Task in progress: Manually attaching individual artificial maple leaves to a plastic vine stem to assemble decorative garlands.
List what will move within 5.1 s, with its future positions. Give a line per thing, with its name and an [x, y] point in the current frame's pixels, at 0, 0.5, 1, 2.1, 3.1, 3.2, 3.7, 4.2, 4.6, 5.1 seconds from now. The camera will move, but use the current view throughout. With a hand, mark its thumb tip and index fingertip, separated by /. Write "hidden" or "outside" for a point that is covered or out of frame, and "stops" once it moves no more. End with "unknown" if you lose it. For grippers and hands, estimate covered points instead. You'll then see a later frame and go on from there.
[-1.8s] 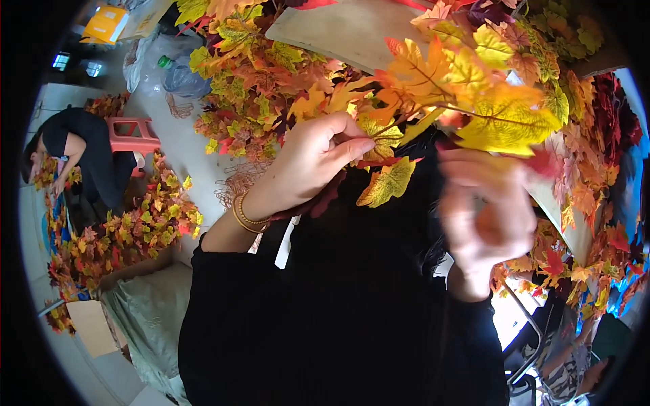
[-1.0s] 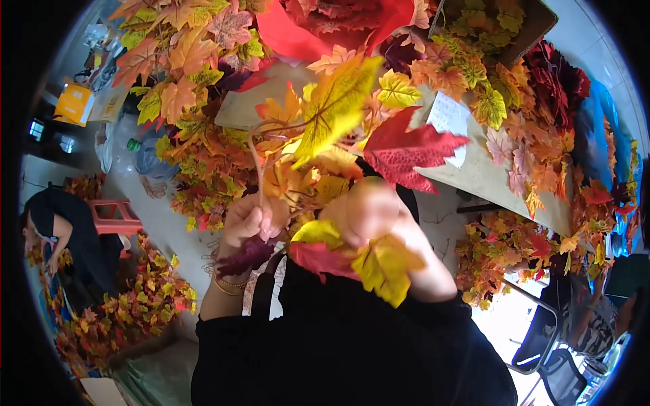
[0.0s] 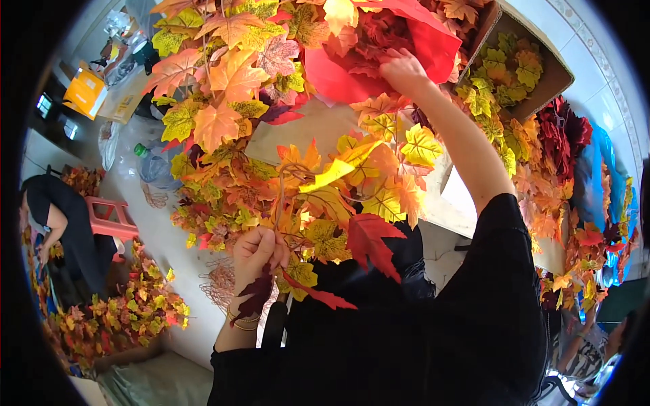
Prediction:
autumn maple leaf garland: [335, 193] [342, 202] [366, 206] [386, 213] [388, 212] [376, 218] [382, 220] [386, 225] [377, 219] [316, 219]
orange-pink maple leaf: hidden [454, 80] [391, 267] [391, 287] [382, 299] [380, 295] [380, 298] [381, 300] [390, 292] [288, 212]
left hand: [268, 229]/[281, 243] [278, 225]/[296, 230] [351, 258]/[355, 252] [354, 274]/[353, 278] [342, 269]/[336, 276] [344, 271]/[341, 278] [342, 271]/[341, 276] [344, 271]/[345, 275] [335, 255]/[349, 261] [253, 233]/[261, 221]
right hand: [392, 74]/[389, 74] [480, 73]/[477, 75] [413, 271]/[415, 265] [383, 276]/[380, 265] [365, 279]/[362, 271] [366, 276]/[364, 267] [365, 278]/[362, 273] [368, 279]/[364, 273] [371, 266]/[366, 261] [389, 239]/[378, 225]

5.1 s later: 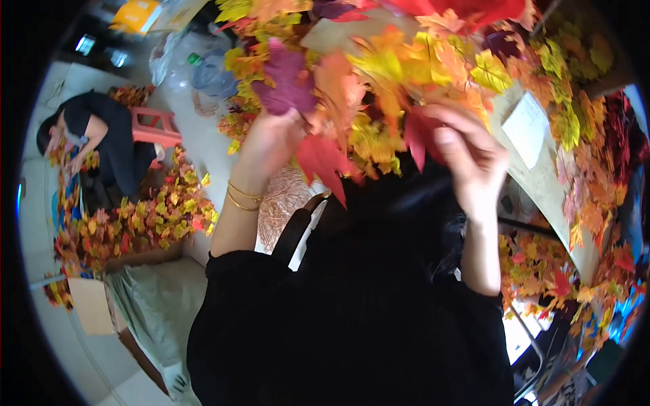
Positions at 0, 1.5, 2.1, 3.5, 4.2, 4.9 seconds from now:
autumn maple leaf garland: [366, 96] [303, 117] [276, 128] outside outside outside
left hand: [294, 107]/[306, 97] [216, 157]/[222, 138] [310, 111]/[312, 85] [202, 77]/[201, 67] outside [243, 45]/[249, 39]
right hand: [443, 133]/[433, 114] [378, 27]/[384, 27] [289, 128]/[258, 92] unknown

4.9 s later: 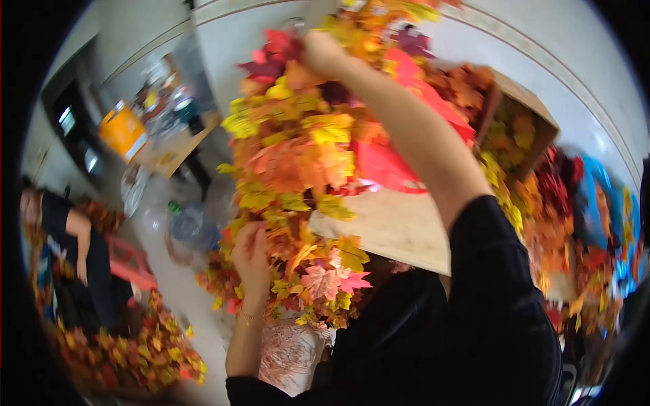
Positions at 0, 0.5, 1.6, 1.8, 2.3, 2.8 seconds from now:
autumn maple leaf garland: [295, 162] [286, 168] [312, 229] [312, 229] [312, 229] [300, 259]
left hand: [260, 234]/[262, 227] [290, 237]/[284, 231] [291, 303]/[289, 299] [310, 315]/[306, 308] [337, 287]/[331, 282] [227, 260]/[225, 259]
right hand: [300, 57]/[302, 54] [278, 86]/[283, 85] [414, 240]/[409, 232] stops

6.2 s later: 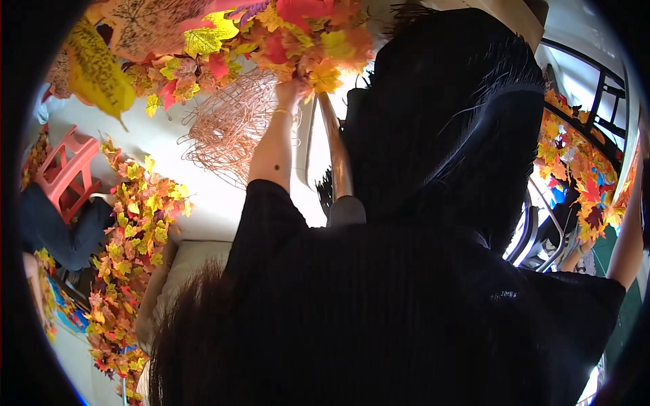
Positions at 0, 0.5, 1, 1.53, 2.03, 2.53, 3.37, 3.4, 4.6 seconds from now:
bare brown plastic vine stem: hidden hidden [220, 101] [296, 140] [377, 104] [352, 82] [509, 148] [512, 151] [538, 144]
left hand: [298, 76]/[304, 82] [238, 118]/[233, 120] [157, 122]/[146, 114] [213, 111]/[200, 102] [384, 133]/[370, 114] [318, 27]/[313, 25] [165, 133]/[161, 121] [161, 135]/[159, 125] [341, 29]/[312, 68]

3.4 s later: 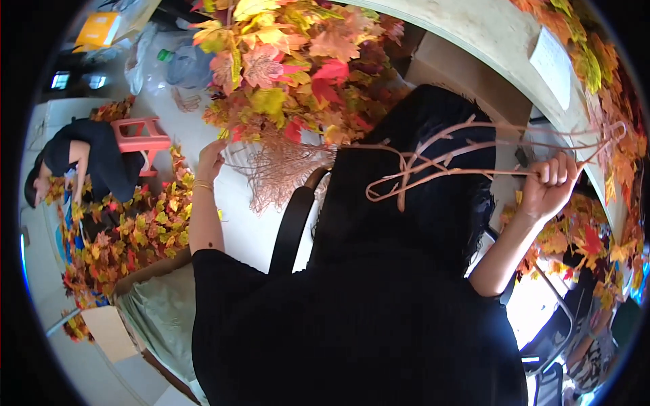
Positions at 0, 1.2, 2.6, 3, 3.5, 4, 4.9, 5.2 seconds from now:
bare brown plastic vine stem: [427, 162] [461, 159] [454, 167] [475, 139] [423, 174] [445, 157] [504, 178] [518, 195]
left hand: [226, 142]/[227, 138] [322, 98]/[307, 117] [233, 101]/[233, 116] [343, 104]/[339, 124] [265, 90]/[268, 111] [245, 76]/[239, 108] [507, 173]/[501, 174] [510, 187]/[487, 206]
right hand: [582, 164]/[571, 182] [585, 242]/[573, 254] [593, 259]/[590, 267] [572, 150]/[570, 137] [521, 190]/[525, 175] [506, 183]/[508, 187] [516, 181]/[518, 190] [517, 168]/[509, 171]

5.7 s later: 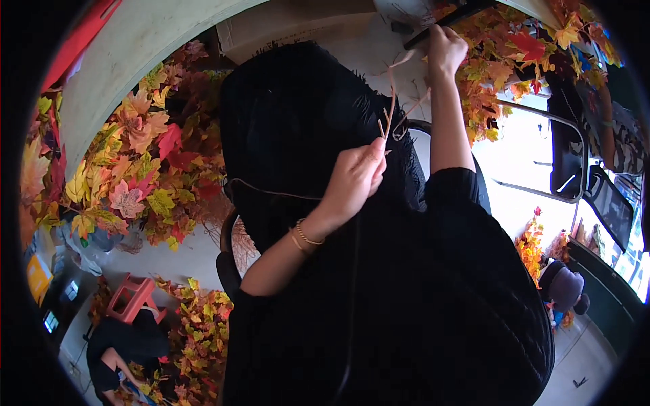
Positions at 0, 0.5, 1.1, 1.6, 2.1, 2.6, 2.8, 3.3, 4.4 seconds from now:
bare brown plastic vine stem: [389, 117] [302, 152] [247, 181] [227, 214] [248, 112] [272, 90] [298, 151] [321, 125] [214, 136]
left hand: [379, 140]/[375, 175] [419, 130]/[419, 122] [304, 214]/[314, 195] [212, 187]/[219, 187] [201, 229]/[203, 232] [206, 133]/[244, 124] [214, 75]/[244, 64] [186, 150]/[227, 171] [109, 233]/[144, 231]
right hand: [437, 27]/[435, 31] [290, 149]/[283, 135] [210, 178]/[213, 170] [178, 203]/[184, 207] [301, 6]/[337, 38] [315, 71]/[336, 67] [391, 226]/[392, 184] [432, 42]/[452, 53] [202, 60]/[199, 59]

